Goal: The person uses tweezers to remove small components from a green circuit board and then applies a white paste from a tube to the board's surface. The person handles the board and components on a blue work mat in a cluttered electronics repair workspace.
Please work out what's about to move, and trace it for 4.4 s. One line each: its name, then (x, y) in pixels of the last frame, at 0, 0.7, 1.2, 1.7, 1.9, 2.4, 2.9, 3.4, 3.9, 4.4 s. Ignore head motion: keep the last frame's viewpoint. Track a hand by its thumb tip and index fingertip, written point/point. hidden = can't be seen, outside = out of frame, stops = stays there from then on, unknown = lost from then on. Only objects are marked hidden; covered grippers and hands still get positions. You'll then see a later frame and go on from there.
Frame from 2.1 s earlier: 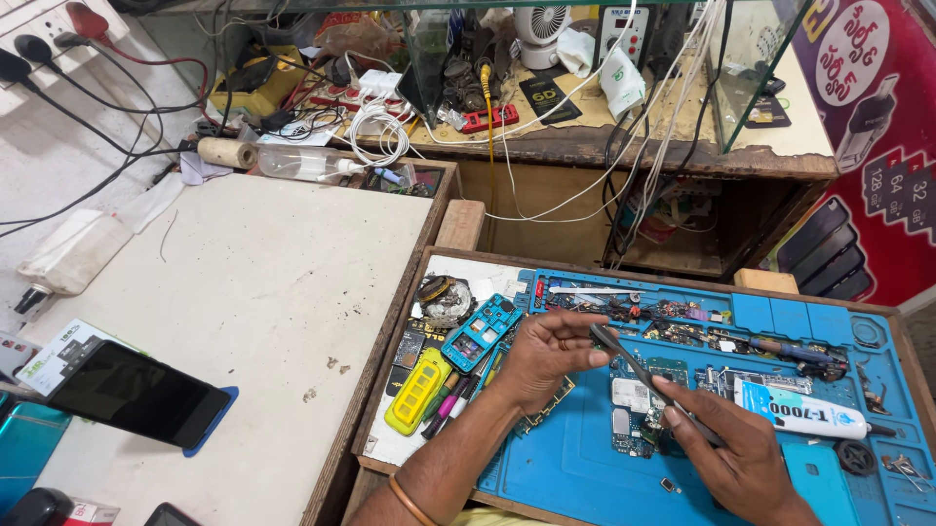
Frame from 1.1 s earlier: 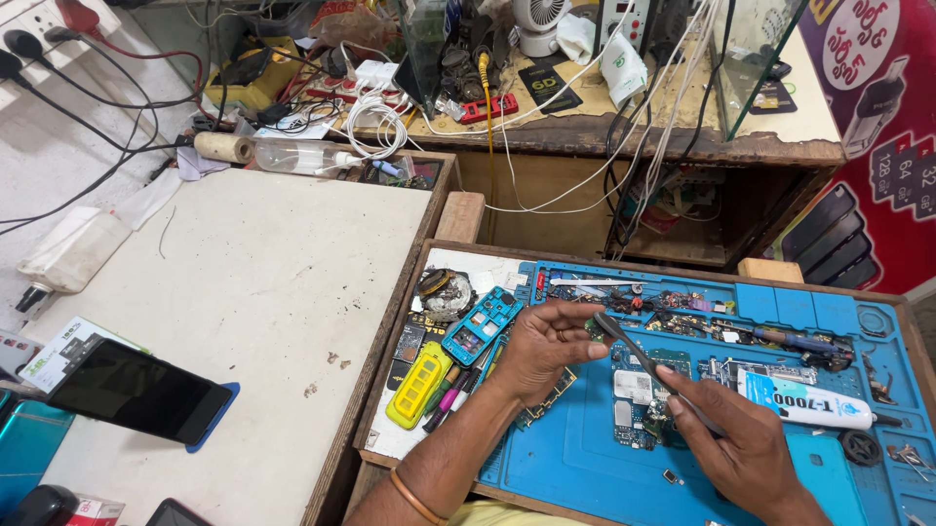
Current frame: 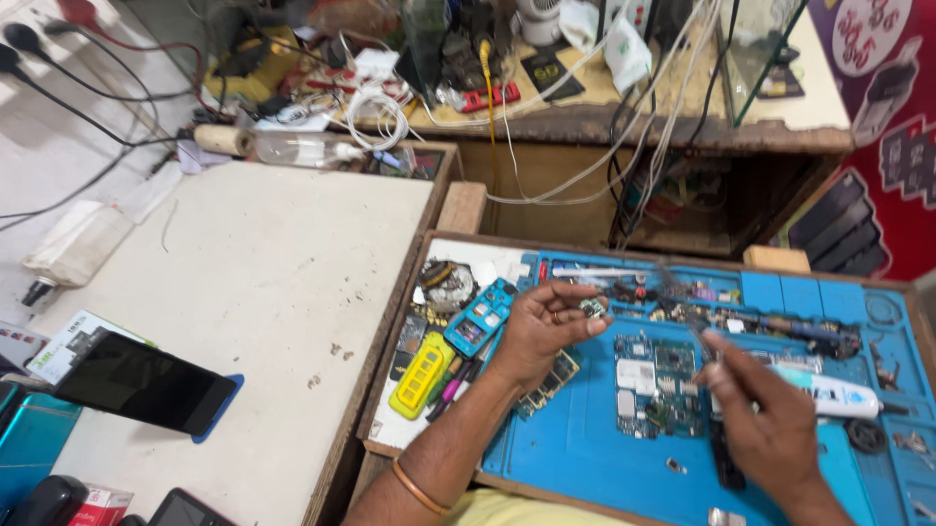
gray and white toothbrush: (705, 339) (808, 306) (867, 302) (862, 305) (818, 321) (703, 327) (722, 336) (701, 345) (693, 338) (694, 329)
blue-green phone motherboard with keypad contacts and white label: (635, 386) (635, 386) (649, 386) (628, 384) (637, 380) (644, 333) (654, 325) (616, 323) (607, 320) (604, 319)
left hand: (594, 327)/(592, 296) (645, 357)/(650, 323) (669, 404)/(648, 333) (649, 398)/(622, 325) (651, 381)/(632, 327) (628, 309)/(611, 281) (634, 310)/(627, 270) (590, 283)/(631, 282) (580, 278)/(630, 286) (583, 282)/(622, 279)
right hand: (713, 375)/(714, 333) (807, 360)/(799, 342) (858, 354)/(857, 331) (853, 352)/(848, 336) (816, 365)/(808, 344) (703, 374)/(695, 343) (697, 380)/(710, 357) (683, 387)/(688, 365) (699, 375)/(709, 329) (704, 369)/(707, 325)

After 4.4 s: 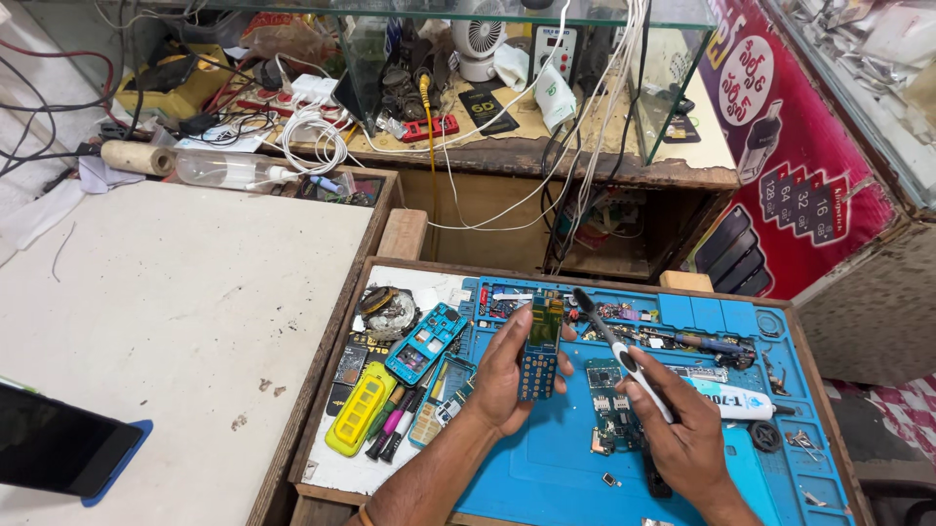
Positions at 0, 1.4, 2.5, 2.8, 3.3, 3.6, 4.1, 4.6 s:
gray and white toothbrush: (623, 355) (616, 355) (610, 360) (609, 360) (611, 361) (626, 362) (636, 379) (691, 331)
blue-green phone motherboard with keypad contacts and white label: (541, 346) (586, 365) (583, 369) (581, 369) (582, 371) (594, 371) (609, 368) (614, 363)
left hand: (522, 311)/(557, 308) (551, 335)/(563, 314) (560, 335)/(569, 318) (558, 334)/(567, 318) (560, 338)/(569, 323) (571, 350)/(581, 332) (562, 343)/(584, 331) (561, 341)/(580, 327)
right hand: (633, 393)/(635, 350) (616, 396)/(606, 389) (612, 403)/(603, 394) (611, 402)/(602, 394) (612, 403)/(604, 394) (611, 407)/(619, 392) (625, 404)/(631, 393) (650, 381)/(663, 348)

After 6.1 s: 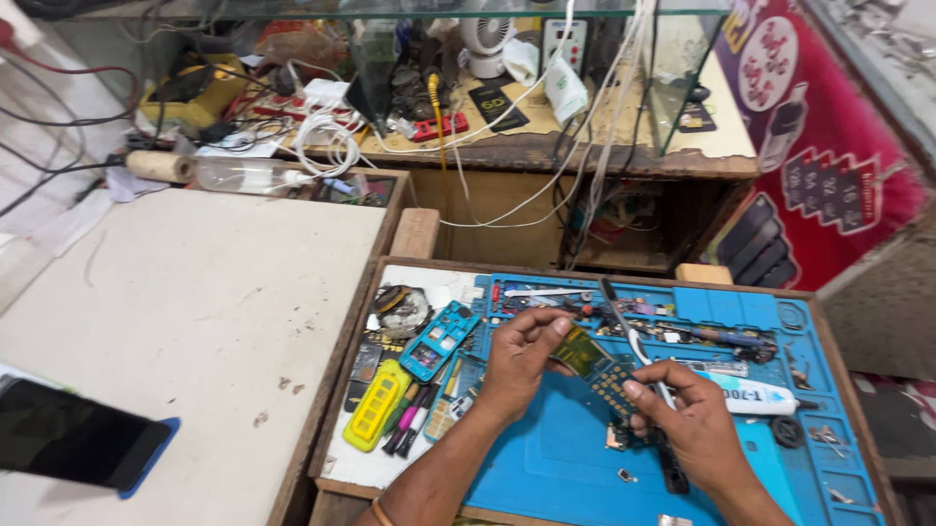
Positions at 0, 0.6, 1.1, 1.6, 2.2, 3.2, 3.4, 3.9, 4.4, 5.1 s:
gray and white toothbrush: (638, 346) (622, 359) (629, 354) (631, 351) (652, 338) (658, 337) (670, 335) (665, 336) (648, 349) (636, 357)
blue-green phone motherboard with keypad contacts and white label: (597, 370) (591, 378) (600, 367) (600, 371) (595, 395) (618, 420) (626, 415) (611, 378) (618, 391) (608, 395)
left hand: (561, 323)/(573, 319) (560, 323)/(567, 328) (557, 318)/(573, 323) (563, 325)/(578, 338) (584, 345)/(590, 361) (622, 406)/(616, 396) (626, 420)/(619, 410) (606, 374)/(604, 375) (618, 390)/(620, 380) (613, 379)/(622, 374)
right hand: (632, 389)/(630, 385) (620, 400)/(616, 402) (631, 392)/(624, 393) (643, 383)/(625, 386) (648, 383)/(634, 370) (654, 382)/(644, 374) (664, 377)/(654, 370) (658, 379)/(645, 362) (641, 391)/(633, 388) (629, 402)/(625, 392)

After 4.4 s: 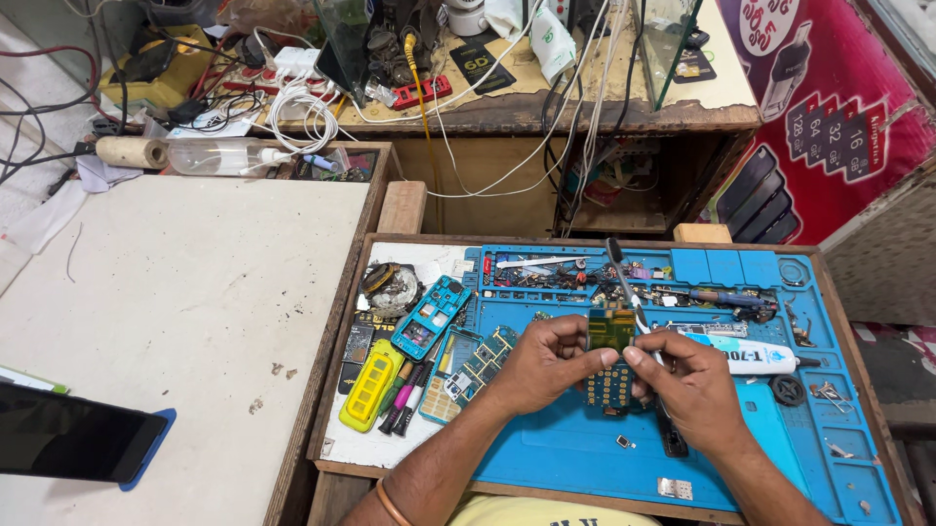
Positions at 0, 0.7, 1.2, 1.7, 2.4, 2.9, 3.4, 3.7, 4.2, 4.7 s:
blue-green phone motherboard with keypad contacts and white label: (610, 358) (600, 362) (610, 362) (617, 371) (617, 368) (616, 376) (631, 375) (635, 376) (622, 360) (611, 362)
left hand: (609, 357)/(611, 347) (603, 347)/(612, 341) (592, 332)/(606, 359) (604, 341)/(615, 353) (607, 354)/(611, 345) (608, 352)/(601, 357) (613, 356)/(617, 362) (617, 361)/(620, 363) (598, 335)/(606, 338) (608, 348)/(611, 338)
right hand: (633, 356)/(625, 353) (621, 368)/(617, 358) (628, 362)/(622, 358) (627, 364)/(621, 361) (630, 365)/(618, 348) (623, 367)/(613, 351) (642, 347)/(632, 358) (651, 339)/(640, 361) (650, 342)/(622, 350) (633, 353)/(621, 360)

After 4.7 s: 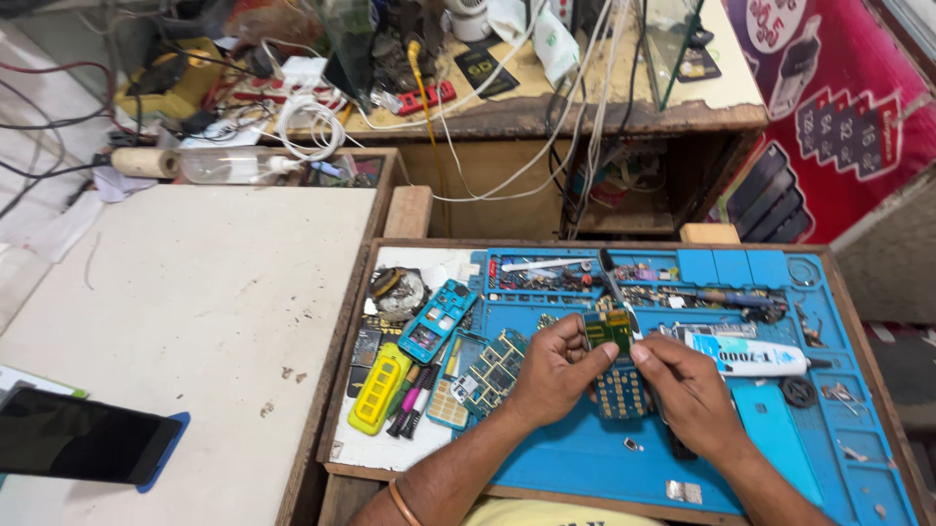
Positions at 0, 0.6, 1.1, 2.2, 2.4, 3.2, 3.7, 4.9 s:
gray and white toothbrush: (630, 316) (623, 314) (635, 316) (628, 305) (625, 293) (636, 290) (647, 303) (637, 303)
blue-green phone motherboard with keypad contacts and white label: (616, 364) (611, 362) (623, 360) (620, 354) (620, 353) (630, 347) (637, 360) (637, 363)
left hand: (612, 349)/(615, 340) (606, 344)/(608, 342) (606, 348)/(616, 339) (613, 325)/(606, 341) (618, 323)/(615, 335) (602, 317)/(611, 305) (619, 346)/(618, 325) (617, 344)/(607, 331)

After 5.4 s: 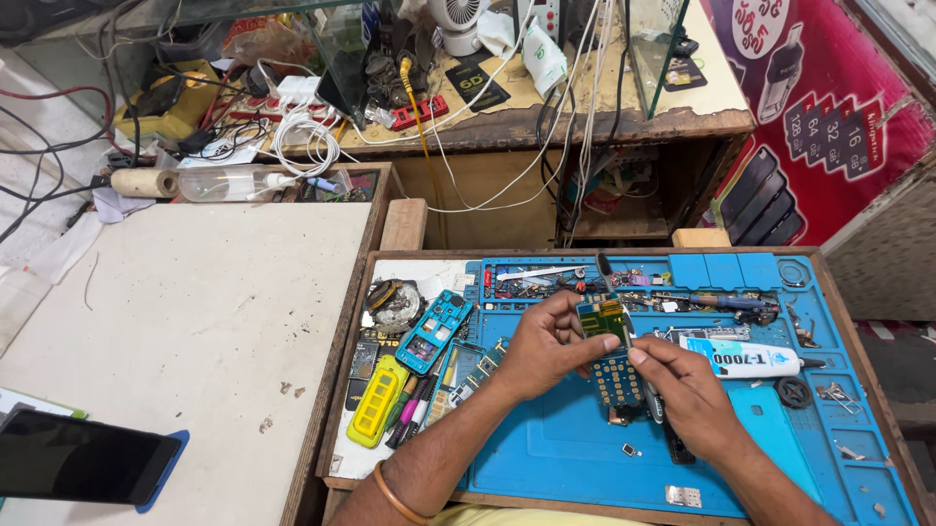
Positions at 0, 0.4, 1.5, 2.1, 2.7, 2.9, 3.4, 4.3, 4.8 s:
gray and white toothbrush: (627, 321) (629, 319) (601, 297) stops
left hand: (607, 340)/(600, 321) (607, 337)/(611, 319) (607, 336)/(611, 332) (582, 309)/(586, 311) (579, 313)/(588, 300) (579, 313)/(584, 303) stops
right hand: (634, 355)/(611, 358) (636, 353)/(611, 356) (627, 359)/(617, 372) (631, 361)/(617, 378) stops

